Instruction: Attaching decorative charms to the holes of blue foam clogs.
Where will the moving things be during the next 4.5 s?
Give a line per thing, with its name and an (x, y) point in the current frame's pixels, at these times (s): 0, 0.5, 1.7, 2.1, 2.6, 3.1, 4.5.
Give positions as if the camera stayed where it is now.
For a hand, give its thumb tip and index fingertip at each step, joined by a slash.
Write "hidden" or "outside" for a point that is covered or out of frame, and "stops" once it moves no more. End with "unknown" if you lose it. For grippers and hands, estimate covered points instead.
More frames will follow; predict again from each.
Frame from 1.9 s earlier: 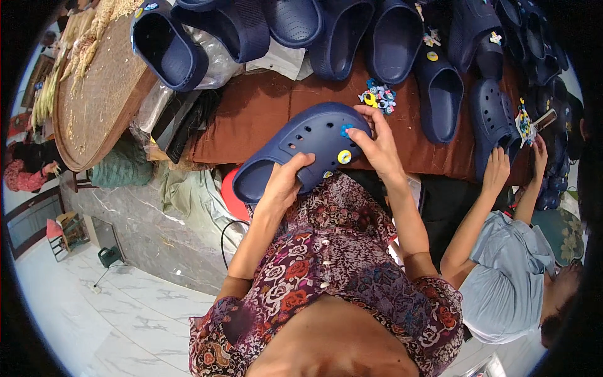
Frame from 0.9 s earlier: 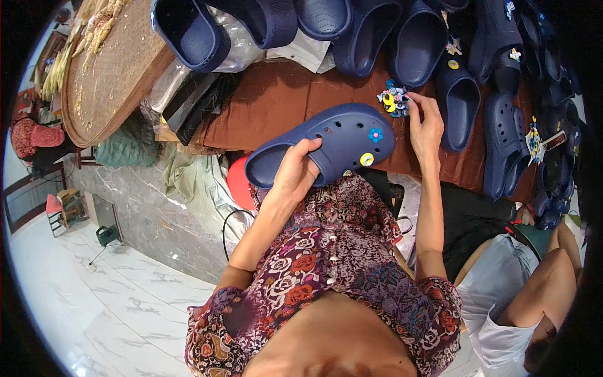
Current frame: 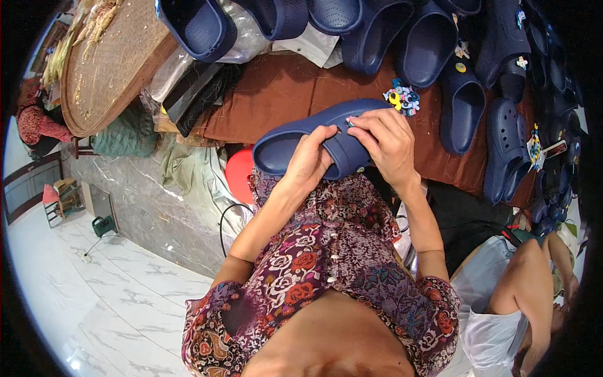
navy clog with blue flower and yellow round charms: (326, 139) (325, 140) (322, 127) (316, 128) (266, 99) (267, 90) (262, 94)
small pink and blue charm: (350, 121) (345, 121) (325, 102) (312, 110) (247, 83) (248, 70) (247, 68)
left hand: (330, 127)/(340, 123) (346, 124)/(346, 117) (323, 109)/(333, 103) (317, 124)/(323, 114) (253, 95)/(259, 85) (250, 86)/(256, 80) (355, 90)/(362, 70)
right hand: (354, 132)/(355, 122) (362, 135)/(354, 120) (374, 101)/(378, 88) (389, 110)/(392, 98) (335, 143)/(335, 125) (309, 130)/(310, 105) (482, 45)/(492, 46)

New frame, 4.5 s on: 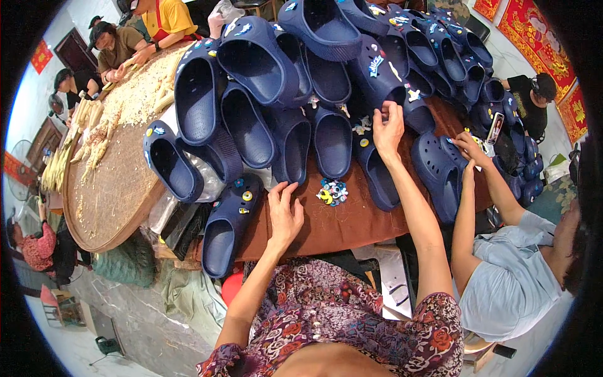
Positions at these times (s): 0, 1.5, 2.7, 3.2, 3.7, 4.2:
navy clog with Alice, heart and red charms: (379, 75) (301, 234) (303, 242) stops
left hand: (296, 201)/(294, 184) (291, 230)/(270, 214) (283, 228)/(273, 217) (285, 230)/(273, 213) (294, 226)/(277, 207) (300, 224)/(279, 205)
right hand: (376, 110)/(383, 105) (295, 274)/(296, 263) (314, 205)/(312, 191) (313, 209)/(313, 193) (298, 206)/(312, 188) (300, 203)/(309, 188)

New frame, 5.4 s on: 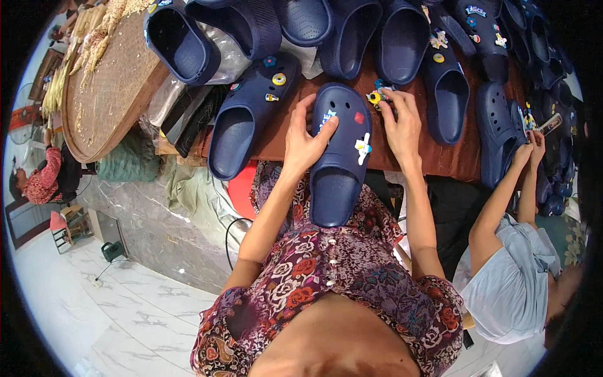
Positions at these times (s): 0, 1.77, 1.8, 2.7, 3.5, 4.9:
navy clog with Alice, heart and red charms: (340, 153) (323, 143) (323, 143) (324, 144) (321, 148) (311, 134)
pale lavender heart charm: hidden hidden hidden (336, 101) (343, 111) (326, 94)
left hand: (333, 121)/(313, 97) (328, 183)/(330, 176) (329, 181)/(329, 172) (317, 122)/(335, 114) (322, 127)/(335, 118) (302, 122)/(315, 106)
right hand: (383, 104)/(384, 93) (377, 106)/(380, 100) (375, 106)/(377, 100) (337, 99)/(339, 83) (344, 108)/(345, 87) (329, 189)/(340, 159)

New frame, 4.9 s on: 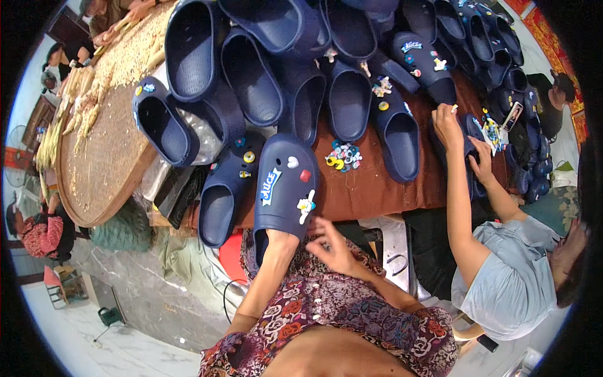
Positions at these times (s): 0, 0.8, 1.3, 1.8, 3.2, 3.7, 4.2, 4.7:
navy clog with Alice, heart and red charms: (285, 199) (346, 162) (392, 121) (393, 102) (400, 102) stops
navy clog with Alice, lollipop and white puppy charms: hidden outside outside outside outside (375, 42) (328, 176) (290, 206)
pale lavender heart charm: (292, 162) (357, 115) (399, 68) (387, 55) hidden hidden hidden hidden
left hand: (275, 189)/(284, 173) (337, 194)/(341, 179) (292, 197)/(297, 188) (288, 200)/(292, 192) (295, 200)/(300, 191) (292, 200)/(297, 193) (294, 207)/(282, 184) (284, 225)/(262, 197)
right hand: (307, 244)/(313, 216) (348, 217)/(356, 195) (405, 152)/(402, 144) (415, 121)/(415, 116) (380, 7)/(375, 10) (392, 122)/(399, 103) (343, 249)/(360, 224) (323, 251)/(323, 231)

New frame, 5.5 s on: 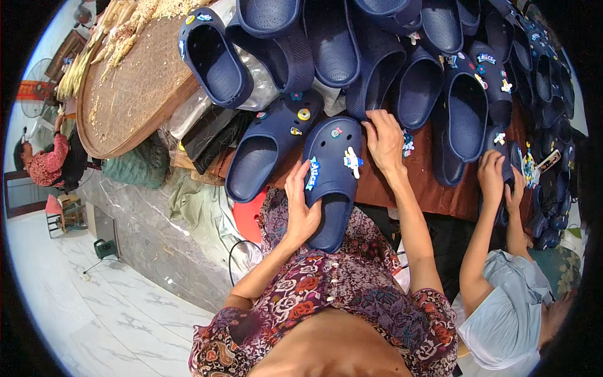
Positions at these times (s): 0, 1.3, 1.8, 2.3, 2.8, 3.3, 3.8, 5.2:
navy clog with Alice, lollipop and white puppy charms: (332, 180) (332, 186) (332, 186) (332, 186) (332, 186) (330, 180) (312, 191) (315, 123)
navy clog with red, white bow and puppy charms: (375, 75) (383, 76) (393, 90) (385, 122) (386, 131) (389, 128) (396, 150) (369, 148)
left hand: (314, 198)/(307, 162) (339, 93)/(357, 65) (336, 93)/(357, 65) (337, 94)/(357, 66) (341, 113)/(353, 90) (319, 194)/(327, 164) (281, 206)/(303, 176) (272, 149)/(262, 115)
right hand: (367, 123)/(368, 115) (372, 130)/(372, 121) (396, 149)/(395, 139) (383, 195)/(386, 186) (364, 190)/(379, 175) (382, 185)/(391, 179) (382, 204)/(392, 199) (314, 223)/(343, 182)

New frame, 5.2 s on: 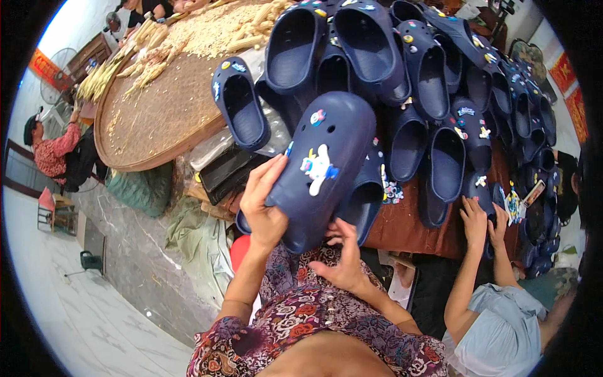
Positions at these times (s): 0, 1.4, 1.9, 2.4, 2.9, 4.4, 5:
navy clog with Alice, lollipop and white puppy charms: (322, 168) (427, 65) hidden hidden hidden hidden hidden
navy clog with red, white bow and puppy charms: (363, 193) (353, 190) (341, 210) (342, 210) (338, 211) stops
small round pink and teal charm: hidden (373, 149) (360, 167) (360, 170) (364, 177) hidden hidden
left hand: (286, 186)/(283, 157) (332, 215)/(332, 185) (313, 232)/(314, 206) (324, 219)/(326, 191) (341, 224)/(341, 212) (325, 199)/(338, 195) (320, 202)/(333, 199)
right hand: (312, 256)/(339, 221) (458, 67)/(438, 66) (407, 140)/(404, 134) (356, 175)/(367, 161) (359, 178)/(370, 169) (387, 198)/(388, 186) (367, 208)/(371, 196)

